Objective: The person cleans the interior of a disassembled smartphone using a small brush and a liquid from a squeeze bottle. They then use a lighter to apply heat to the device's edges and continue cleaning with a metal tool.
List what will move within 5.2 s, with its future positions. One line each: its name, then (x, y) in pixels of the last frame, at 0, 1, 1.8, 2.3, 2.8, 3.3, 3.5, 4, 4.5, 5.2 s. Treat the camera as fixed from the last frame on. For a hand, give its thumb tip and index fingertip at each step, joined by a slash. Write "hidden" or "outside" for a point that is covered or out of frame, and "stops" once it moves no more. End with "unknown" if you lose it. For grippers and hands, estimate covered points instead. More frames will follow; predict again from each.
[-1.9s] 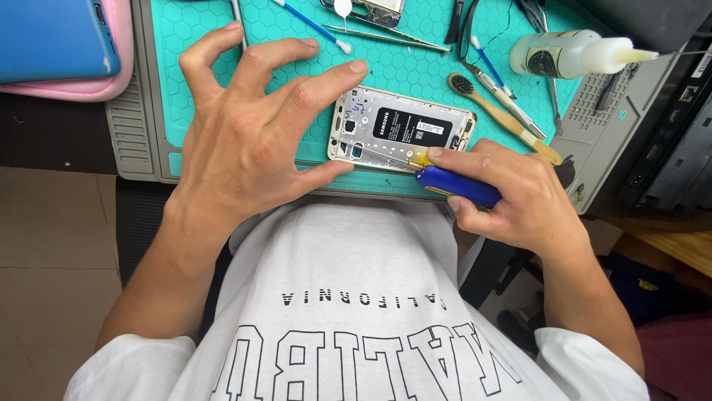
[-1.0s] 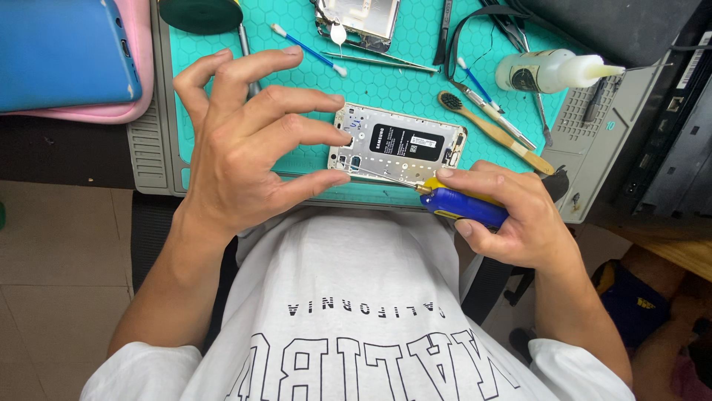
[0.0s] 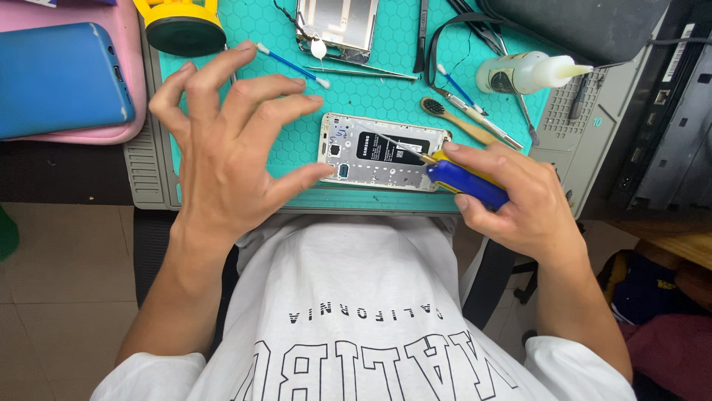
blue and yellow rotary tool with metal rod: (467, 179) (447, 170) (454, 169) (451, 182) (448, 192) (450, 188) (452, 178) (486, 160) (498, 227) (584, 175)
left hand: (342, 168)/(314, 101) (358, 183)/(317, 114) (351, 182)/(318, 115) (353, 182)/(317, 114) (353, 182)/(317, 113) (352, 183)/(318, 114) (352, 181)/(318, 113) (355, 178)/(319, 110) (404, 206)/(401, 147) (415, 119)/(400, 130)
right hand: (462, 193)/(451, 153) (450, 180)/(421, 136) (456, 178)/(428, 134) (453, 192)/(421, 149) (453, 203)/(419, 161) (454, 199)/(420, 154) (454, 190)/(427, 143) (483, 179)/(465, 119) (485, 239)/(479, 198) (558, 186)/(595, 148)

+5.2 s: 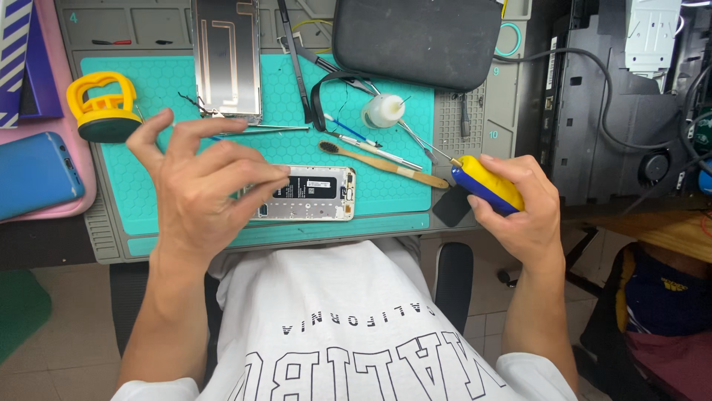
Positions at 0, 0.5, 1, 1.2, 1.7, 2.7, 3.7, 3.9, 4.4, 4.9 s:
disassembled Samsung phone frame: (298, 194) (298, 194) (299, 193) (300, 196) (302, 206) (258, 245) (247, 240) (257, 228) (232, 224) (205, 236)
blue and yellow rotary tool with metal rod: (487, 185) (504, 192) (511, 139) (503, 136) (497, 137) stops
left hand: (289, 163)/(280, 174) (339, 180)/(337, 169) (320, 216)/(318, 159) (323, 209)/(316, 164) (331, 227)/(311, 170) (255, 283)/(178, 196) (258, 257)/(101, 217) (274, 240)/(118, 187) (221, 223)/(193, 201) (77, 213)/(200, 188)
right hand: (470, 198)/(485, 160) (501, 202)/(507, 167) (497, 146)/(534, 119) (490, 141)/(525, 117) (498, 189)/(540, 162) (340, 241)/(304, 205) (341, 257)/(325, 233) (334, 241)/(320, 227) (307, 223)/(302, 211) (317, 202)/(334, 212)

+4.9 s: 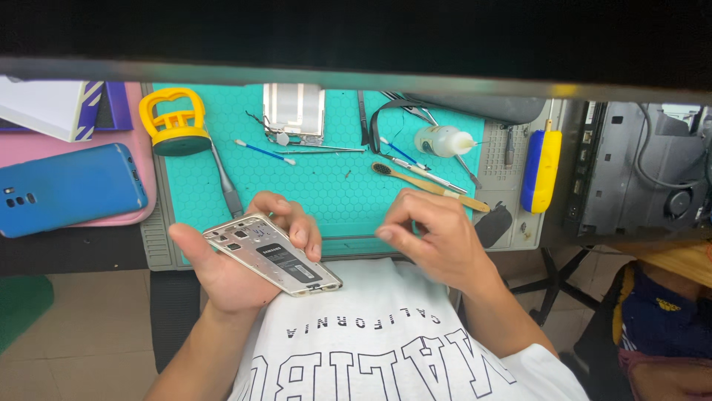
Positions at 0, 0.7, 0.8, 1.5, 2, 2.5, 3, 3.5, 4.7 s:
disassembled Samsung phone frame: (273, 254) (180, 281) (186, 283) (333, 228) (346, 215) (346, 210) (364, 249) (365, 272) (340, 237)
double-ended metal pry spatula: (456, 157) (456, 157) (456, 157) (452, 146) (451, 148) (521, 188) (502, 249) (514, 227) (543, 297)
left hand: (171, 234)/(286, 214) (90, 291)/(217, 256) (92, 296)/(224, 256) (260, 214)/(365, 193) (272, 192)/(379, 179) (271, 188)/(378, 177) (316, 255)/(406, 228) (314, 273)/(419, 255) (244, 215)/(385, 199)
right hand: (379, 225)/(393, 234) (323, 235)/(323, 236) (330, 237)/(331, 238) (474, 182)/(486, 179) (490, 186)/(484, 170) (559, 194)/(564, 206) (568, 241)/(568, 234) (615, 211)/(599, 212) (461, 295)/(447, 279)

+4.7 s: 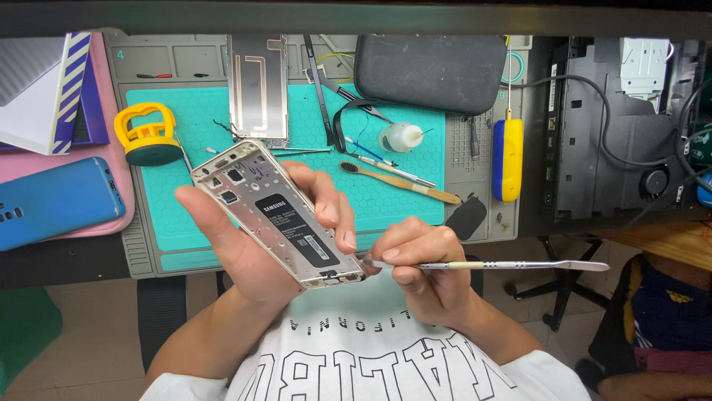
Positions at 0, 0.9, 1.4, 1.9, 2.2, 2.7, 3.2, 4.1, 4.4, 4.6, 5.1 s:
disassembled Samsung phone frame: (274, 217) (289, 219) (288, 219) (292, 216) (294, 223) (293, 240) (295, 236) (301, 240) (318, 258) (312, 258) (290, 265)
double-ended metal pry spatula: (478, 265) (502, 264) (501, 281) (487, 260) (484, 253) (477, 257) (466, 253) (447, 237) (452, 215) (466, 207) (375, 226)
left hand: (182, 201)/(309, 176) (184, 229)/(323, 175) (203, 219)/(326, 187) (206, 227)/(327, 178) (211, 247)/(332, 188) (214, 285)/(331, 214) (218, 259)/(332, 208) (310, 237)/(345, 225) (338, 255)/(330, 212) (326, 249)/(296, 166) (278, 210)/(273, 205)
right hand: (405, 271)/(392, 258) (426, 272)/(416, 261) (421, 282)/(414, 270) (415, 259)/(408, 250) (404, 257)/(400, 254) (393, 259)/(390, 256) (383, 255)/(384, 255) (367, 250)/(369, 251) (380, 246)/(372, 255) (404, 226)/(387, 223) (376, 229)/(366, 238)

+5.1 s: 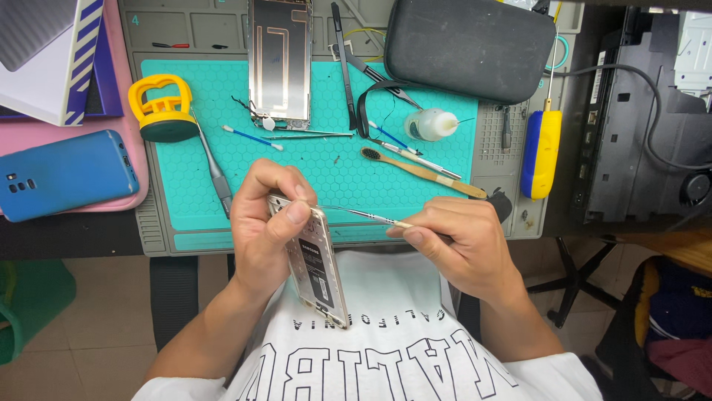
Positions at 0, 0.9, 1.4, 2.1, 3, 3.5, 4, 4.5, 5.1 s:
disassembled Samsung phone frame: (311, 260) (322, 266) (337, 266) (314, 261) (316, 262) (309, 256) (317, 259) (315, 255) (291, 254)
double-ended metal pry spatula: (406, 226) (415, 219) (437, 202) (451, 290) (447, 298) (439, 299) (450, 287) (467, 256) (438, 281)
left hand: (302, 202)/(296, 196) (336, 194)/(354, 170) (337, 190)/(359, 209) (332, 232)/(304, 221) (340, 226)/(308, 222) (330, 216)/(301, 209) (328, 221)/(308, 204) (315, 211)/(300, 196) (273, 224)/(250, 211)
right hand: (404, 228)/(391, 236) (442, 212)/(436, 207) (400, 233)/(411, 169) (368, 267)/(380, 267) (363, 257)/(370, 249) (357, 272)/(369, 264) (361, 279)/(369, 269) (388, 264)/(383, 256) (366, 286)/(367, 280)

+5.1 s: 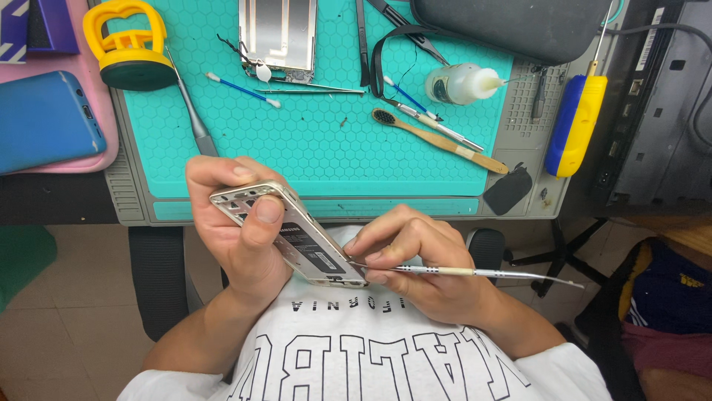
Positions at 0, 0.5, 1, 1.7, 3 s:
disassembled Samsung phone frame: (291, 236) (265, 238) (259, 233) (255, 241) (308, 244)
double-ended metal pry spatula: (462, 272) (467, 279) (484, 273) (480, 279) (513, 237)
left hand: (270, 202)/(242, 183) (227, 239)/(182, 214) (206, 239)/(158, 214) (219, 250)/(163, 231) (301, 183)/(282, 160)
right hand: (378, 274)/(378, 266) (371, 261)/(385, 257) (383, 256)/(391, 250) (376, 255)/(389, 256) (428, 234)/(419, 224)

